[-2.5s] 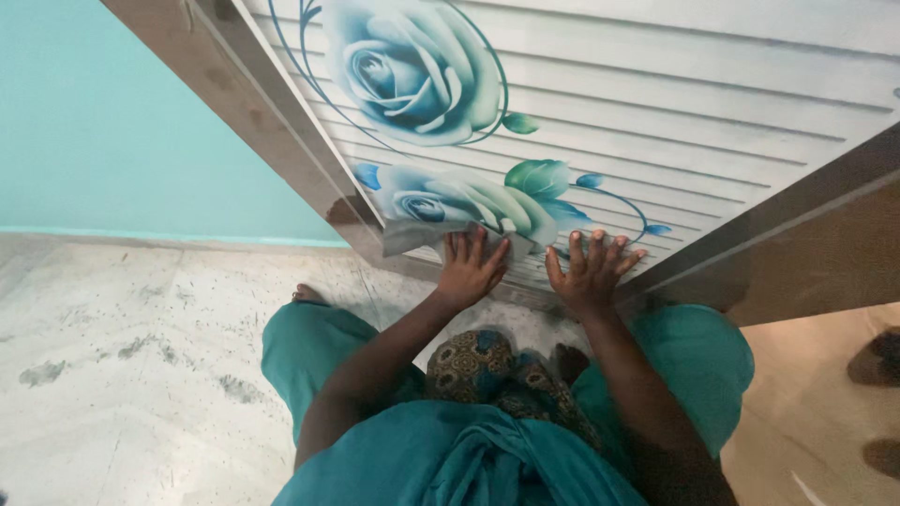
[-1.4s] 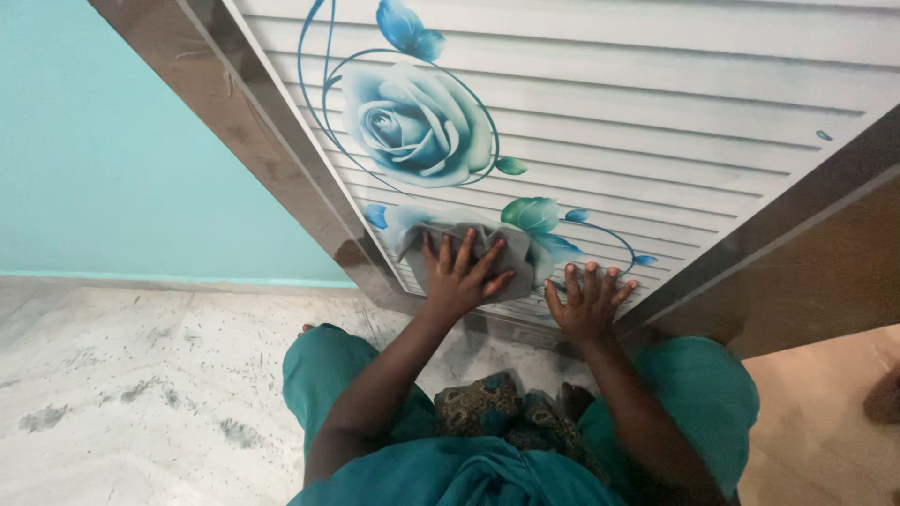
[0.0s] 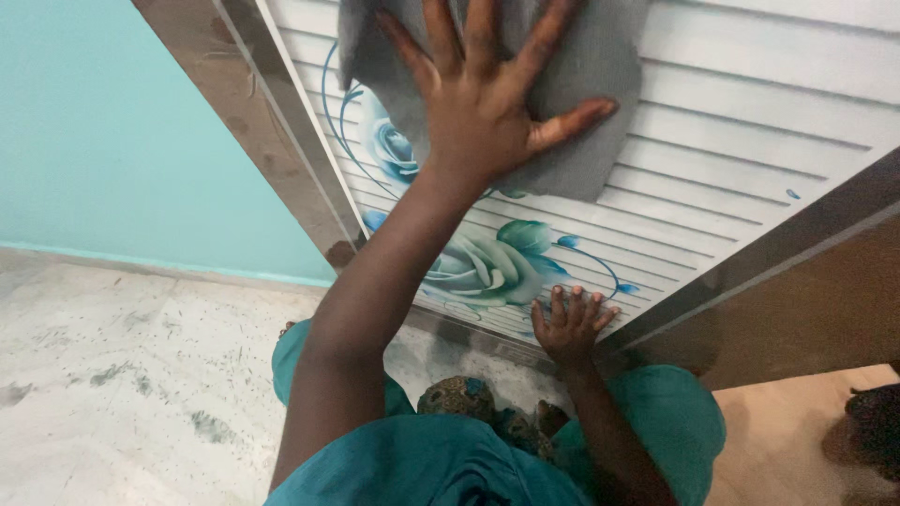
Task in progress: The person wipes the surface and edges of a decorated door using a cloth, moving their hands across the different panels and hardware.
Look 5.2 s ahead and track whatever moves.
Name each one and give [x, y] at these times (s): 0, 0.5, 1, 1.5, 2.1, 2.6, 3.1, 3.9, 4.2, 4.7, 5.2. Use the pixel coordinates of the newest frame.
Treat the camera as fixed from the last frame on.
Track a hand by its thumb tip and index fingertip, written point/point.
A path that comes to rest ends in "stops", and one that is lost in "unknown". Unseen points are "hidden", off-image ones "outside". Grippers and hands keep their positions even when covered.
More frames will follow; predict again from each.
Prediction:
gray cleaning cloth: [499, 77] [498, 52] [490, 46] [377, 7] outside outside [282, 64] [379, 155] [314, 128] [259, 127] [328, 151]
left hand: [594, 116]/outside [590, 71]/outside [608, 57]/outside [489, 40]/outside [307, 23]/outside [252, 4]/outside [358, 63]/outside [451, 181]/[425, 118] [391, 149]/[330, 83] [313, 131]/[229, 80] [391, 154]/[315, 102]
right hand: [536, 305]/[558, 287] [538, 311]/[556, 289] [556, 259]/[573, 233] [495, 168]/[508, 114] [456, 171]/[441, 110] [451, 200]/[435, 139] [447, 207]/[433, 147] [463, 203]/[444, 143] [464, 202]/[445, 145] [462, 208]/[443, 147] [457, 212]/[440, 151]

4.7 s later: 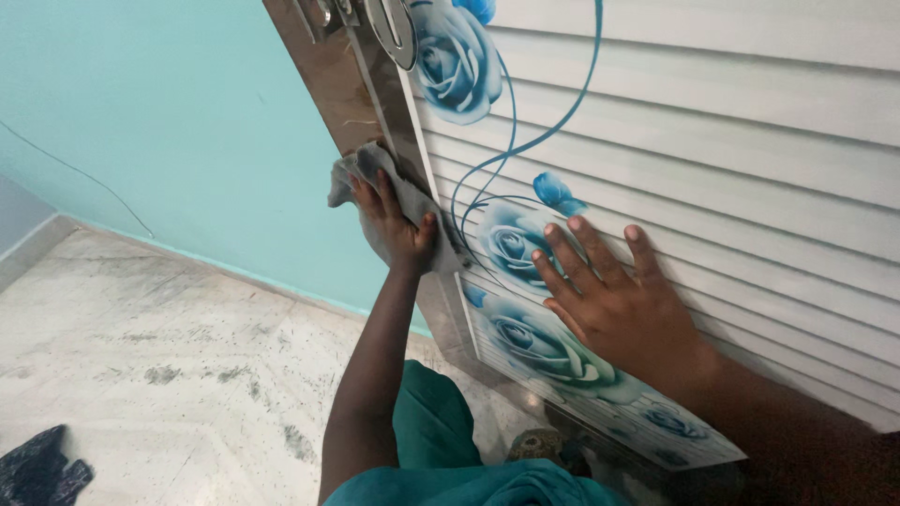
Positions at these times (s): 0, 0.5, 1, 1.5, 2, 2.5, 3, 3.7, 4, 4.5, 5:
gray cleaning cloth: [394, 208] [443, 236] [493, 271] [489, 282] [463, 270] [427, 266] [444, 276] [484, 301] [459, 297] [433, 294] [483, 287]
left hand: [434, 215]/[380, 171] [495, 243]/[441, 197] [567, 315]/[537, 261] [556, 320]/[544, 274] [518, 294]/[491, 251] [477, 274]/[438, 237] [492, 280]/[444, 243] [542, 327]/[521, 288] [513, 318]/[490, 282] [468, 297]/[432, 266] [547, 321]/[511, 277]
right hand: [552, 307]/[542, 252] [547, 310]/[539, 255] [546, 313]/[537, 256] [547, 319]/[537, 266] [549, 311]/[549, 272] [541, 324]/[528, 280] stops

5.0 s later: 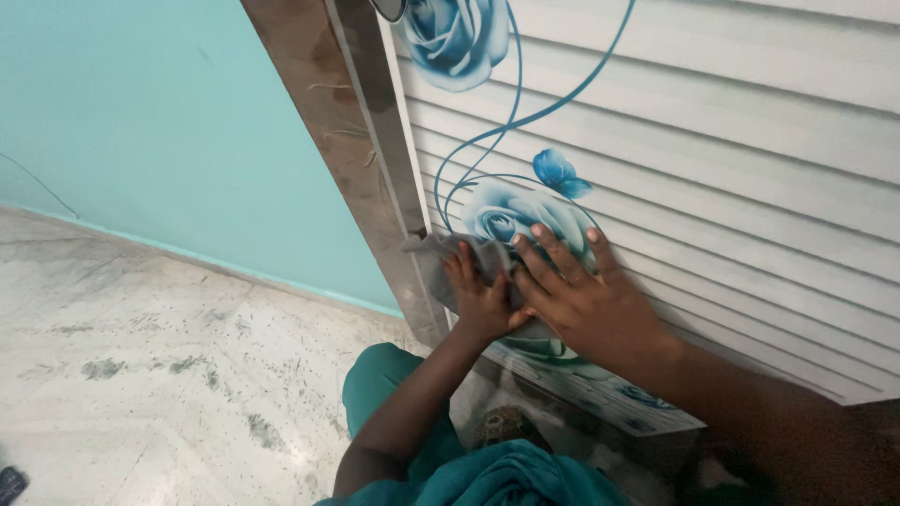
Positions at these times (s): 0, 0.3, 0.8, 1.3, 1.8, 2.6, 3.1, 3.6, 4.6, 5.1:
gray cleaning cloth: [468, 271] [466, 272] [469, 279] [473, 296] [473, 303] [467, 314] [460, 308] [469, 304] [431, 292] [445, 309]
left hand: [534, 303]/[498, 259] [546, 303]/[511, 255] [540, 308]/[524, 262] [525, 316]/[513, 283] [523, 317]/[508, 284] [514, 331]/[504, 302] [515, 335]/[495, 304] [522, 331]/[516, 308] [475, 296]/[432, 264] [489, 325]/[483, 305]
right hand: [539, 313]/[520, 269] [533, 314]/[509, 265] [521, 297]/[520, 262] [534, 304]/[536, 283] [536, 301]/[539, 281] [547, 322]/[546, 302] [541, 407]/[539, 389] [534, 391]/[534, 371] [487, 337]/[485, 314] [493, 324]/[493, 306]

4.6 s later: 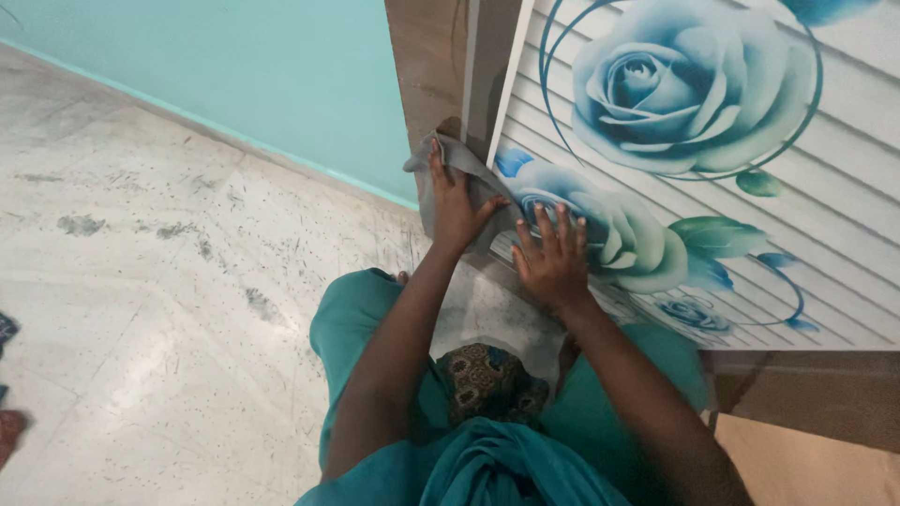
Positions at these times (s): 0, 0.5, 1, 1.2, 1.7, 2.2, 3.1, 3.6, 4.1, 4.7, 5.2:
gray cleaning cloth: [457, 190] [467, 213] [451, 217] [466, 229] [486, 248] [459, 229] [497, 264] [458, 215] [469, 207] [455, 93] outside
left hand: [508, 201]/[462, 156] [514, 237]/[513, 213] [487, 228]/[450, 195] [496, 234]/[450, 203] [517, 256]/[505, 234] [490, 242]/[453, 204] [521, 260]/[517, 246] [511, 225]/[441, 183] [546, 225]/[495, 174] [520, 110]/[498, 61] [633, 17]/outside
right hand: [516, 249]/[520, 223] [524, 236]/[529, 214] [525, 242]/[528, 221] [516, 245]/[519, 228] [511, 267]/[517, 245] [509, 269]/[513, 244] [511, 271]/[515, 245] [509, 270]/[514, 249] [506, 282]/[513, 262] [503, 258]/[505, 240] [496, 257]/[499, 240]

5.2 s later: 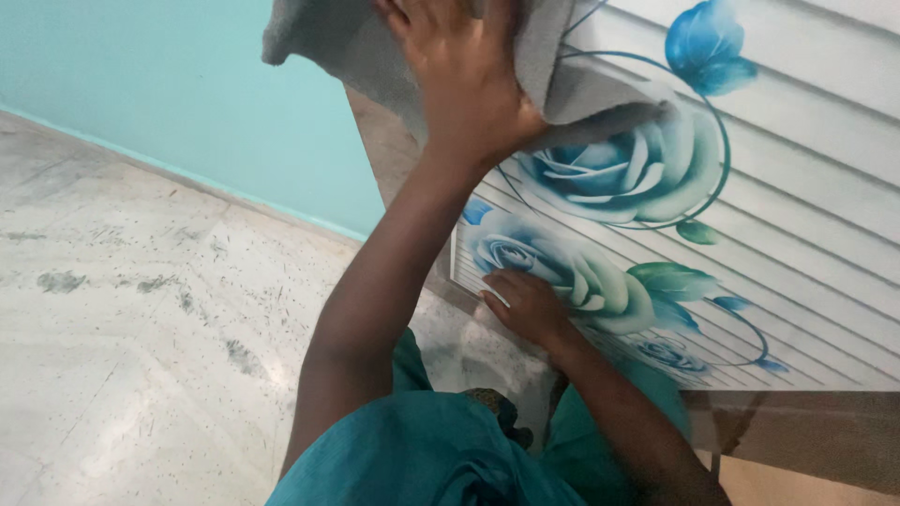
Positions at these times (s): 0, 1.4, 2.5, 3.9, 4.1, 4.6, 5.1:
gray cleaning cloth: [450, 56] [555, 21] [839, 133] [625, 102] [586, 133] [616, 145] [616, 145]
left hand: [583, 75]/outside [642, 58]/outside [567, 51]/outside [529, 52]/outside [541, 69]/outside [558, 156]/outside [551, 142]/outside
right hand: [485, 297]/[487, 280] [422, 39]/outside [856, 143]/outside [550, 110]/[554, 50] [544, 142]/[546, 90] [567, 142]/[563, 113] [533, 163]/[560, 109]

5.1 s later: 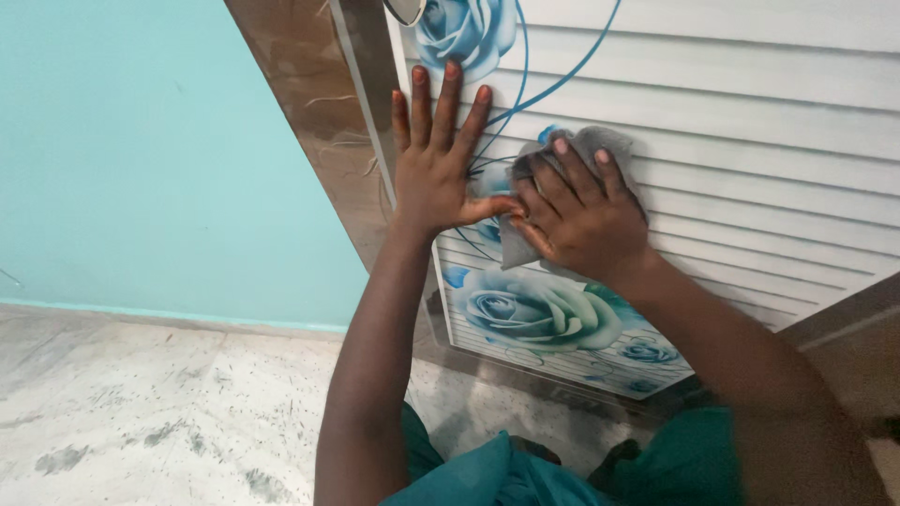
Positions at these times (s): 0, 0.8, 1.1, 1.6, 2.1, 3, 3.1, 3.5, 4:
gray cleaning cloth: [574, 194] [736, 241] [702, 183] [539, 212] [511, 250] [565, 270] [546, 276] [513, 289] [602, 285]
left hand: [524, 205]/[487, 88] [495, 163]/[490, 99] [495, 152]/[490, 101] [491, 185]/[489, 111] [512, 184]/[488, 112] [505, 221]/[483, 183] [503, 225]/[480, 188] [492, 244]/[474, 213] [497, 252]/[476, 219]
right hand: [512, 222]/[522, 177] [651, 247]/[708, 186] [606, 206]/[664, 140] [466, 234]/[471, 194] [475, 266]/[475, 221] [514, 279]/[528, 248] [498, 282]/[508, 255] [491, 299]/[488, 272] [547, 290]/[562, 258]

